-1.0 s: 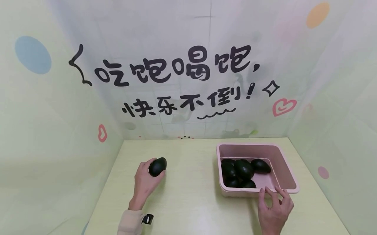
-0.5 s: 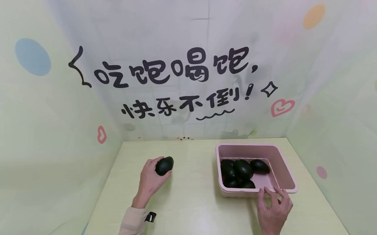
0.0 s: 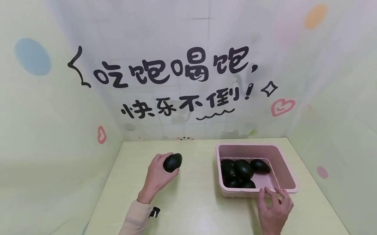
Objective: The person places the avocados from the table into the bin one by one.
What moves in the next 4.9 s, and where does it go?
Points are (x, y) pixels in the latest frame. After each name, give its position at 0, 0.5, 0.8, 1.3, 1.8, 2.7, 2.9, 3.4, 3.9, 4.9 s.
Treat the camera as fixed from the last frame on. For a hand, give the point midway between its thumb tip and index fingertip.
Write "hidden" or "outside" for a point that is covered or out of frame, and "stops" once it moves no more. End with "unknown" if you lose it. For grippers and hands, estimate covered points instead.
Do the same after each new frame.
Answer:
dark green avocado: (173, 163) (181, 159) (187, 157) (200, 152) (213, 154) (223, 156) (225, 155) (230, 152) (229, 157) (229, 157)
left hand: (170, 161) (179, 158) (185, 156) (198, 152) (211, 153) (220, 156) (222, 155) (227, 152) (225, 151) (216, 156)

